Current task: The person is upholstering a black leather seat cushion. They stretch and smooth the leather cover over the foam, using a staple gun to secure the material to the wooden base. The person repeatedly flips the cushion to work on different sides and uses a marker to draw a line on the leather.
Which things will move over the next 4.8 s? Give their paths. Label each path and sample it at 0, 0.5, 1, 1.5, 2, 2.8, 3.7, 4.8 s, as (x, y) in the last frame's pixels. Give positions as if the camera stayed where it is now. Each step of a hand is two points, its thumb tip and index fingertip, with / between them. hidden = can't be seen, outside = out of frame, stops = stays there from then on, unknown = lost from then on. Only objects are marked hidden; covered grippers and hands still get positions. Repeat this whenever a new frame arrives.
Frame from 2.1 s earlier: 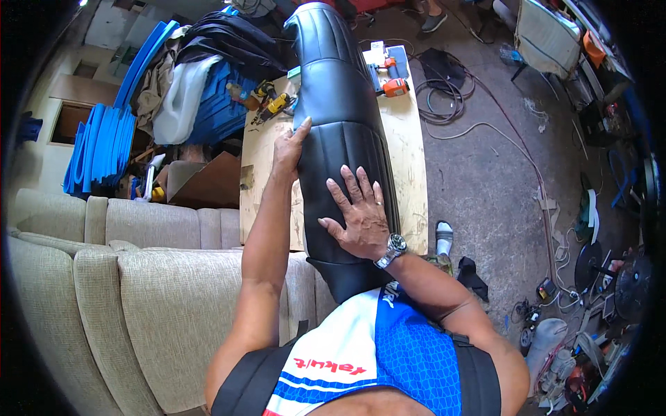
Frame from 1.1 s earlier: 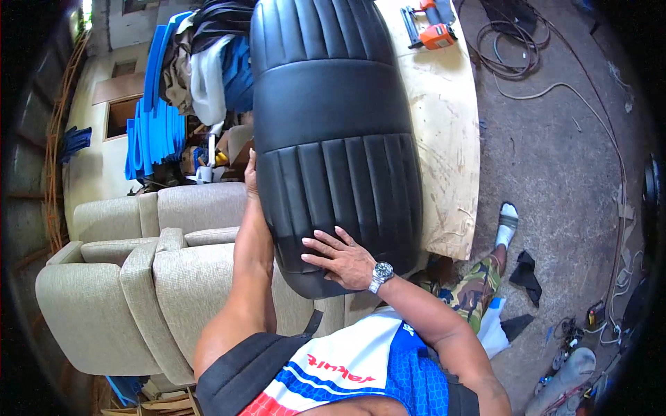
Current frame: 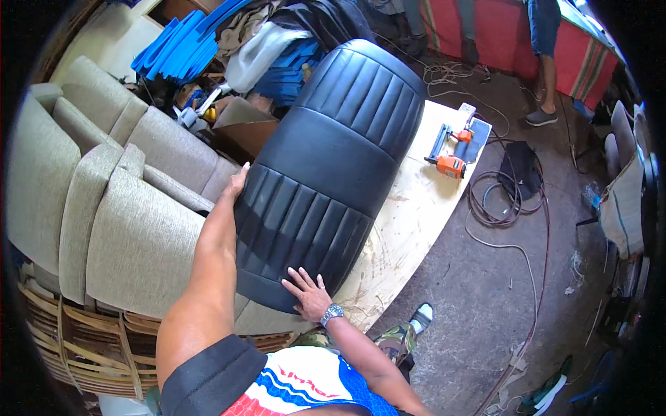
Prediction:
black leather seat cushion: (328, 172) (324, 170) (325, 171) (329, 172) (328, 167) (302, 182) (342, 191) (352, 197)
left hand: (248, 162)/(242, 180) (244, 160)/(240, 177) (249, 154)/(244, 170) (255, 154)/(252, 170) (258, 158)/(254, 172) (247, 180)/(274, 196) (332, 168)/(338, 172) (312, 181)/(312, 180)
right hand: (298, 308)/(283, 282) (459, 345)/(500, 314) unknown

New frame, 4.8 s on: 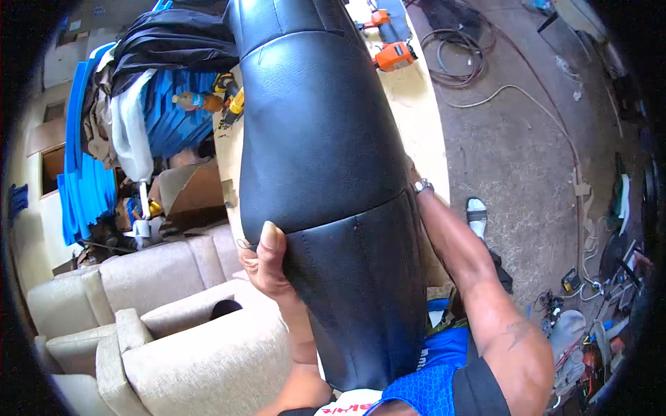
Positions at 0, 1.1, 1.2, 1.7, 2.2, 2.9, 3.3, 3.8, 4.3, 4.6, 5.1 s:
black leather seat cushion: (328, 177) (306, 183) (311, 180) (323, 191) (317, 182) (372, 180) (341, 173) (292, 191) (318, 179) (332, 158) (351, 131)
left hand: (266, 225)/(267, 219) (283, 193)/(295, 193) (285, 192)/(304, 199) (295, 190)/(323, 200) (267, 159)/(297, 163) (286, 189)/(294, 170) (247, 180)/(260, 178) (265, 171)/(286, 182) (287, 170)/(299, 169) (300, 164)/(312, 170) (310, 156)/(325, 158)
right hand: (382, 150)/(383, 139) (341, 275)/(318, 222) (345, 279)/(321, 235) (342, 267)/(325, 217) (323, 248)/(302, 210) (420, 161)/(409, 162) (399, 130)/(385, 122) (328, 268)/(301, 221) (363, 324)/(333, 317) (362, 281)/(326, 275) (336, 12)/(276, 35)

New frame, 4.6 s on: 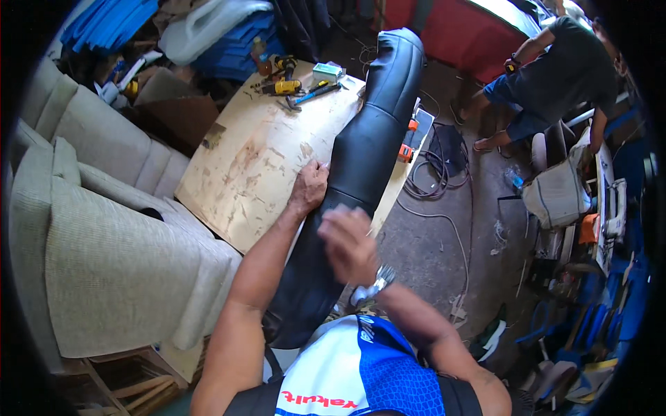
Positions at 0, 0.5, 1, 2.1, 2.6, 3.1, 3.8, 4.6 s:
black leather seat cushion: (356, 177) (366, 172) (360, 175) (353, 171) (356, 171) (363, 162) (350, 175) (339, 152)
left hand: (325, 164)/(323, 172) (336, 166)/(338, 173) (333, 161)/(334, 167) (331, 157)/(330, 163) (336, 152)/(335, 158) (333, 146)/(334, 157) (333, 153)/(338, 150) (274, 165)/(276, 171)
right hand: (333, 245)/(325, 226) (411, 118)/(379, 98) (405, 133)/(376, 103) (326, 238)/(324, 209) (293, 303)/(285, 279) (323, 208)/(337, 179) (352, 215)/(350, 188) (395, 161)/(390, 151)

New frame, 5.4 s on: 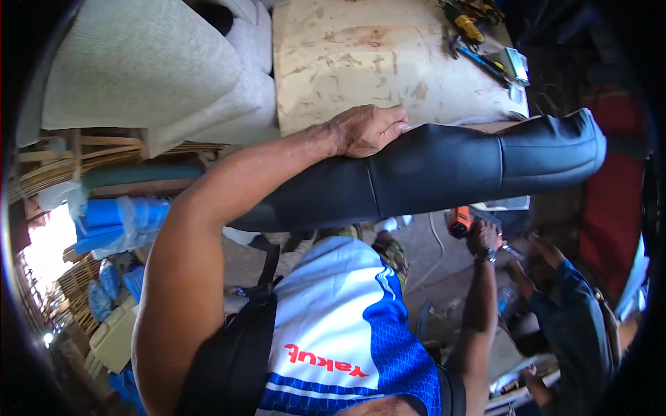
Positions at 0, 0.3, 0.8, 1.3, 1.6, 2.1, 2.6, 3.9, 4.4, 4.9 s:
black leather seat cushion: (416, 172) (417, 187) (381, 188) (366, 181) (367, 176) (376, 181) (390, 184) (467, 162) (431, 102) (424, 100)
orange pneumatic staple gun: (470, 224) (483, 287) (495, 216) (447, 182) (436, 175) (420, 170) (416, 167) (473, 270) (504, 199) (492, 183)
left hand: (404, 129)/(398, 127) (424, 177)/(423, 174) (435, 190)/(436, 187) (423, 192)/(445, 176) (426, 193)/(445, 170) (434, 166)/(440, 155) (434, 148)/(436, 150) (408, 213)/(449, 177) (344, 55)/(325, 60) (415, 72)/(368, 35)
right hand: (473, 230)/(478, 225) (479, 302)/(493, 292) (456, 237)/(497, 206) (429, 209)/(456, 175) (422, 199)/(446, 168) (411, 194)/(429, 163) (406, 190)/(430, 164) (460, 282)/(471, 270) (505, 212)/(503, 195) (493, 193)/(493, 182)

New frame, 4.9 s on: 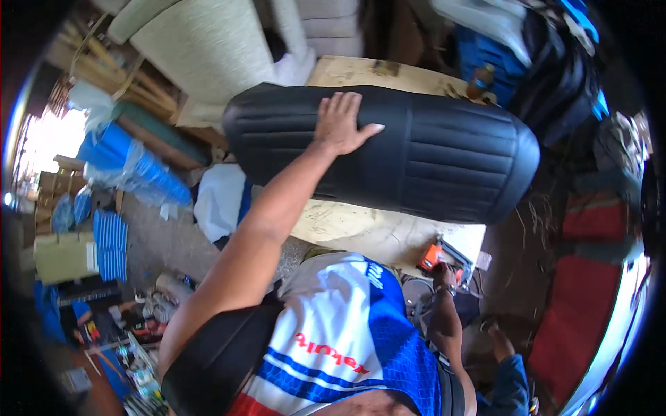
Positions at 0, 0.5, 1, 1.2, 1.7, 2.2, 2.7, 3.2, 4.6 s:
black leather seat cushion: (380, 151) (320, 153) (318, 155) (317, 154) (338, 165) (330, 187) (366, 209) (353, 220) (383, 213)
orange pneumatic staple gun: (440, 260) (420, 255) (420, 255) (420, 255) (420, 255) (420, 255) (420, 255) hidden hidden
left hand: (378, 127)/(357, 94) (368, 168)/(355, 123) (234, 114)/(240, 116) (229, 113)/(239, 117) (220, 121)/(230, 125) (209, 147)/(221, 148) (190, 168)/(204, 172) (188, 183)/(201, 184) (332, 211)/(324, 191)
right hand: (441, 271)/(444, 262) (377, 112)/(378, 99) (393, 108)/(412, 116) (390, 96)/(412, 107) (372, 107)/(388, 123) (371, 159)/(389, 153) (542, 236)/(549, 236) (552, 248)/(536, 236) (458, 215)/(453, 220)

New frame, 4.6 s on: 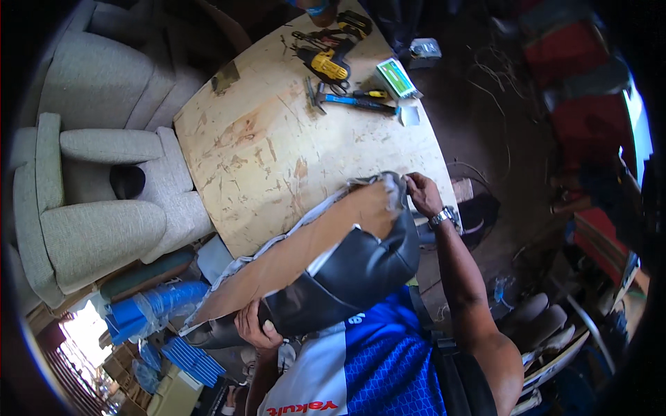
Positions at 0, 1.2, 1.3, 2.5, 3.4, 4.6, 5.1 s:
black leather seat cushion: (317, 265) (272, 270) (272, 270) (317, 283) (330, 284) (330, 270) (328, 270)
thin metal screwdriver: hidden hidden hidden (511, 246) hidden (437, 265) (426, 265)
left hand: (269, 320)/(255, 298) (266, 320)/(257, 301) (266, 319)/(258, 301) (274, 270)/(274, 259) (399, 250)/(389, 255) (394, 250)/(382, 253) (392, 246)/(384, 250)
right hand: (405, 177)/(405, 180) (352, 46)/(356, 45) (352, 46)/(356, 44) (522, 242)/(504, 245) (455, 307)/(448, 305) (472, 296)/(456, 263) (446, 284)/(443, 267)

